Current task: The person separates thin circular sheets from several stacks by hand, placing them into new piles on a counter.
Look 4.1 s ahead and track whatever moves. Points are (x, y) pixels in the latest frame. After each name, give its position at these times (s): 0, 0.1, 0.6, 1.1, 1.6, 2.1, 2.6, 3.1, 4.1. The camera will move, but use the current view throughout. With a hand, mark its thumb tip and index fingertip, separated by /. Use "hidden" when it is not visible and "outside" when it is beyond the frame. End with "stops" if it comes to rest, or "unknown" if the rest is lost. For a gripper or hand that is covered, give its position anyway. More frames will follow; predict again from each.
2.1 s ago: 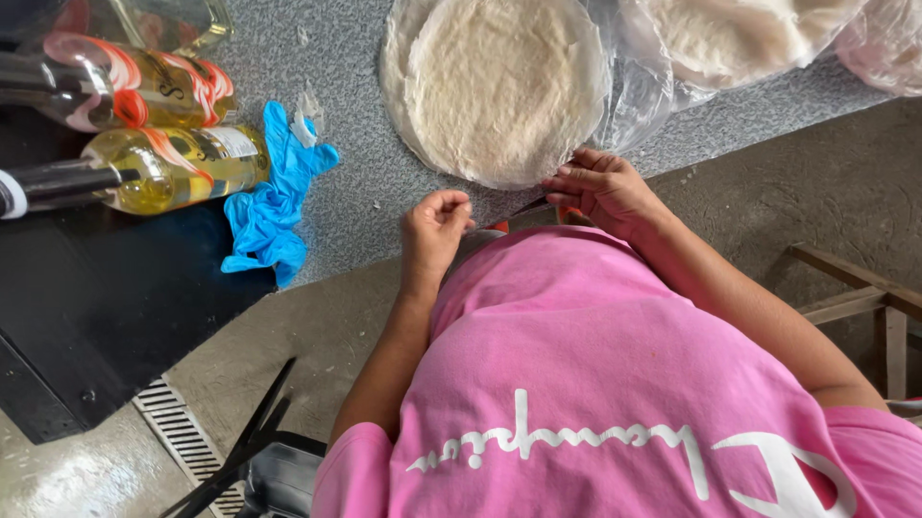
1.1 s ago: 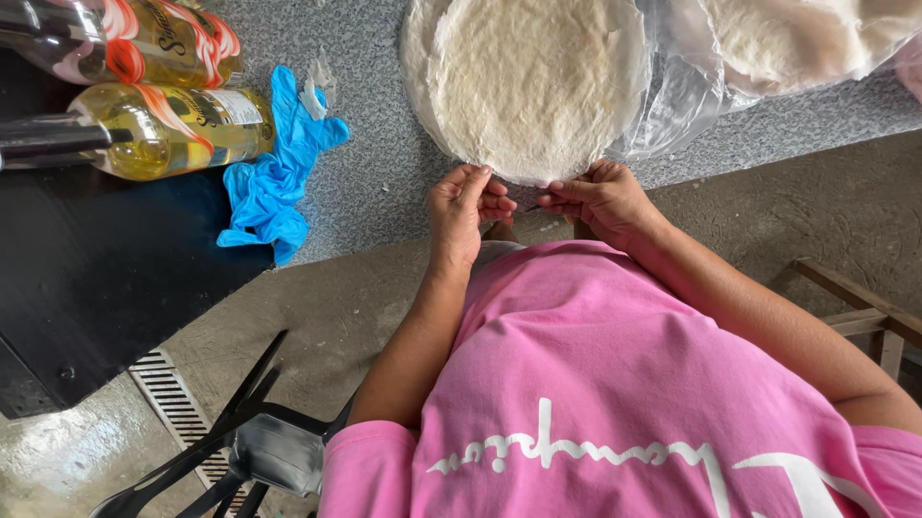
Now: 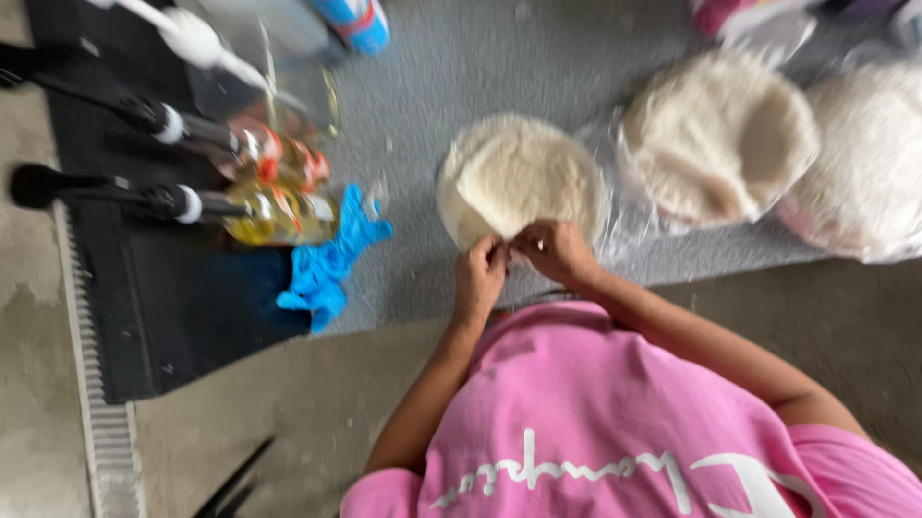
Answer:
thin round wrapper sheets stuck together: (521, 184) (525, 183) (516, 209) (514, 191) (510, 188) (508, 188) (511, 183) (506, 181) (494, 187)
left hand: (505, 243)/(505, 248) (505, 240)/(506, 240) (501, 241)/(501, 247) (499, 239)/(499, 245) (510, 238)/(511, 238) (505, 225)/(501, 232) (504, 224)/(499, 232) (510, 230)/(500, 234) (492, 228)/(487, 231)
right hand: (519, 245)/(518, 242) (518, 238)/(519, 236) (520, 226)/(520, 224) (527, 222)/(527, 223) (510, 233)/(515, 225) (519, 223)/(511, 207) (517, 212)/(518, 210) (505, 224)/(517, 219) (495, 210)/(496, 206)

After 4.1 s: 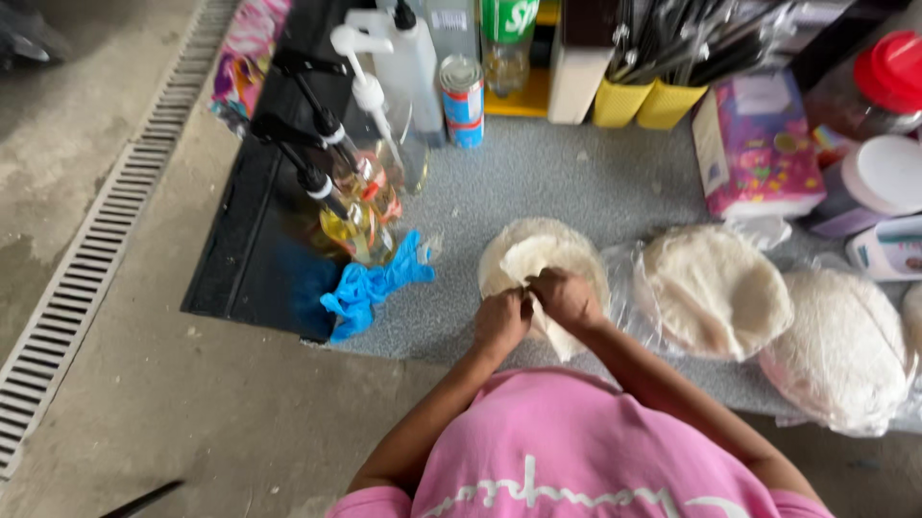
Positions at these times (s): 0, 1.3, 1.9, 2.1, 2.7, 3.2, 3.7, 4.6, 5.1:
thin round wrapper sheets stuck together: (539, 268) (561, 272) (586, 269) (574, 269) (556, 293) (546, 269) (543, 306) (536, 273) (542, 282)
left hand: (529, 298)/(523, 300) (541, 289)/(528, 295) (562, 286)/(546, 287) (559, 290)/(543, 287) (530, 280)/(531, 269) (534, 274)/(524, 280) (530, 297)/(517, 299) (536, 340)/(531, 328) (550, 317)/(544, 315)
right hand: (532, 287)/(534, 285) (561, 267)/(562, 258) (559, 279)/(560, 272) (548, 283)/(550, 282) (551, 273)/(553, 272) (543, 269)/(541, 264) (531, 289)/(530, 286) (543, 324)/(542, 316) (571, 337)/(578, 345)

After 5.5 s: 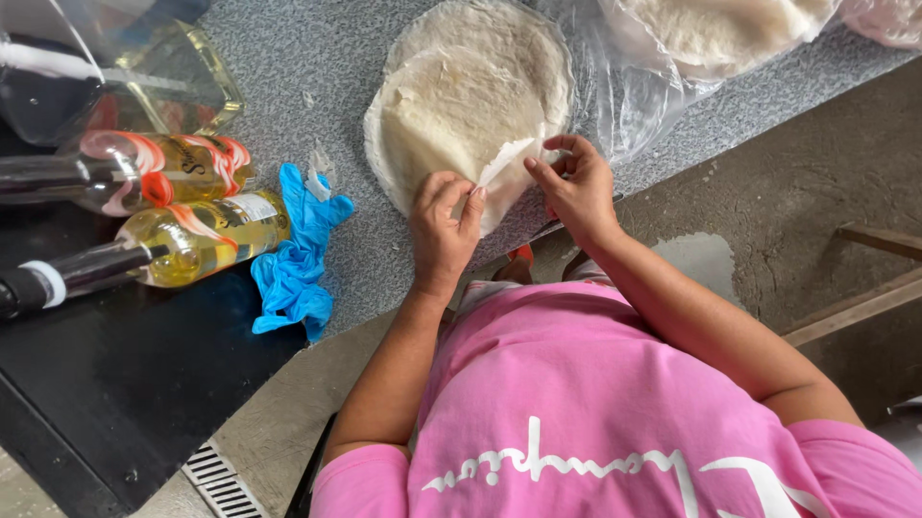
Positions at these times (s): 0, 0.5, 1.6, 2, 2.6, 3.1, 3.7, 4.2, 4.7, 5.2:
thin round wrapper sheets stuck together: (455, 132) (451, 124) (453, 131) (454, 128) (456, 124) (456, 128) (467, 139) (469, 136) (472, 138) (477, 140)
left hand: (482, 190)/(472, 193) (519, 173)/(504, 145) (478, 148)/(479, 142) (505, 136)/(494, 124) (519, 128)/(502, 117) (501, 126)/(499, 125) (494, 122)/(494, 122) (508, 105)/(495, 111) (496, 102)/(490, 103) (510, 99)/(492, 93)
right hand: (529, 163)/(539, 152) (521, 158)/(523, 156) (527, 138)/(525, 132) (519, 133)/(526, 121) (528, 118)/(526, 143) (523, 125)/(533, 114) (529, 106)/(533, 98) (519, 101)/(526, 97) (523, 97)/(527, 94) (527, 99)/(534, 99)

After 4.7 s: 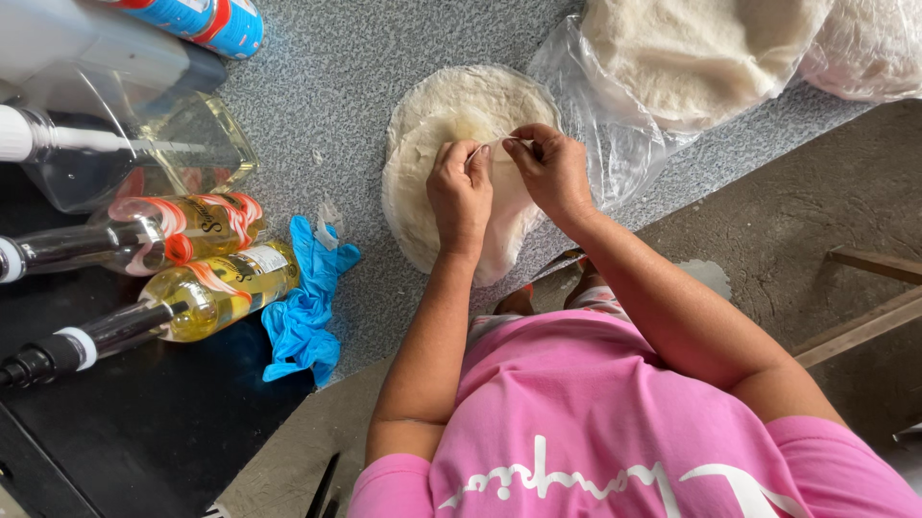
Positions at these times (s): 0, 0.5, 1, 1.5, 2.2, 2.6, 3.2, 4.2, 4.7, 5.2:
thin round wrapper sheets stuck together: (464, 180) (469, 181) (473, 186) (419, 144) (525, 163) (526, 178) (520, 161) (474, 211) (448, 228) (454, 222)
left hand: (485, 147)/(479, 148) (497, 144)/(481, 139) (465, 139)/(459, 141) (440, 131)/(430, 128) (529, 134)/(513, 141) (559, 161)/(530, 126) (502, 105)/(497, 111) (455, 158)/(442, 172) (407, 209)/(403, 212) (401, 249)/(399, 243)
right hand: (510, 142)/(514, 138) (514, 143)/(521, 142) (509, 148)/(517, 136) (447, 141)/(440, 136) (562, 159)/(559, 172) (548, 142)/(546, 153) (551, 142)/(553, 165) (476, 142)/(482, 157) (475, 209)/(476, 195) (468, 202)/(470, 203)

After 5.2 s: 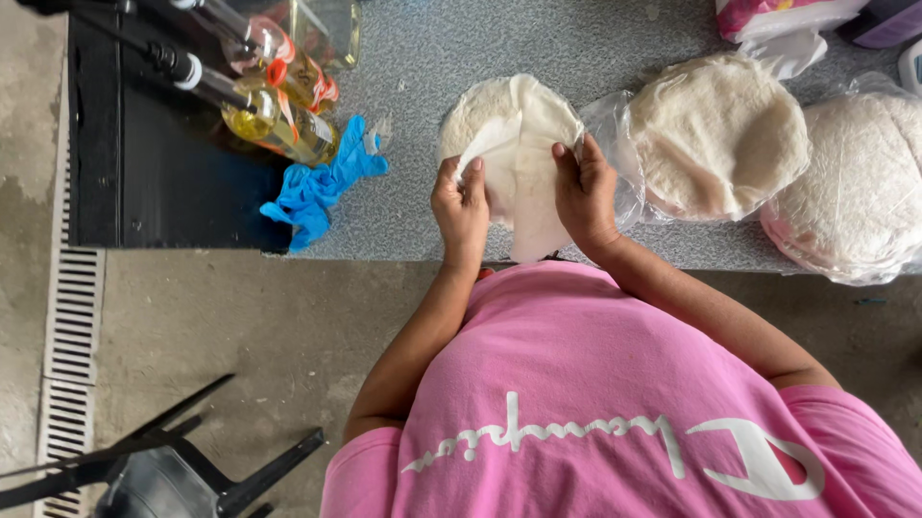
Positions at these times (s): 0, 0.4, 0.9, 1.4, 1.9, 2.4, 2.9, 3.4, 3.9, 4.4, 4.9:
thin round wrapper sheets stuck together: (536, 161) (562, 163) (596, 145) (571, 146) (557, 186) (576, 160) (581, 176) (574, 165) (558, 181) (557, 156) (579, 147)
single translucent round wrapper sheet: (490, 158) (482, 184) (471, 165) (482, 192) (493, 203) (508, 191) (525, 186) (518, 204) (500, 204) (497, 191) (458, 171)
left hand: (483, 164)/(480, 163) (447, 147)/(440, 150) (429, 142)/(418, 144) (467, 198)/(470, 180) (479, 161)/(475, 164) (499, 172)/(502, 164) (528, 207)/(529, 187) (524, 166)/(523, 156) (500, 133)/(482, 149) (496, 142)/(482, 159) (426, 136)/(417, 144)
right hand: (558, 147)/(556, 151) (592, 148)/(592, 150) (634, 135)/(631, 137) (605, 111)/(586, 118) (547, 170)/(562, 142) (591, 122)/(583, 122) (553, 156)/(566, 143) (582, 114)/(583, 103) (554, 143)/(555, 133) (567, 137)/(569, 132) (632, 110)/(619, 122)

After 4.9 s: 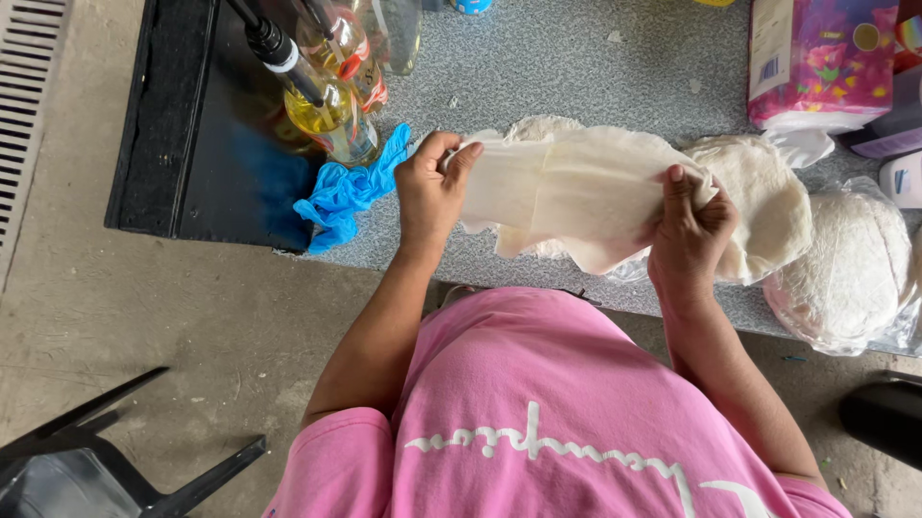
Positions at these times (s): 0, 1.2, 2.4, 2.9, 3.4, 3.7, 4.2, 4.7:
thin round wrapper sheets stuck together: (608, 193) (644, 176) (660, 152) (575, 165) stops
single translucent round wrapper sheet: (498, 187) (459, 190) (398, 225) (629, 234) (755, 230) (810, 193) (740, 215) (742, 216)
left hand: (478, 146)/(464, 150) (410, 191)/(408, 188) (421, 188)/(417, 185) (644, 243)/(635, 236) (750, 181)/(756, 181) (759, 187)/(756, 191) (673, 221)/(676, 224) (693, 240)/(702, 219)
right hand: (679, 173)/(663, 180) (741, 146)/(726, 166) (729, 108)/(726, 111) (660, 283)/(628, 201) (827, 233)/(823, 228) (807, 243)/(806, 247) (729, 279)/(731, 277) (739, 257)/(744, 262)

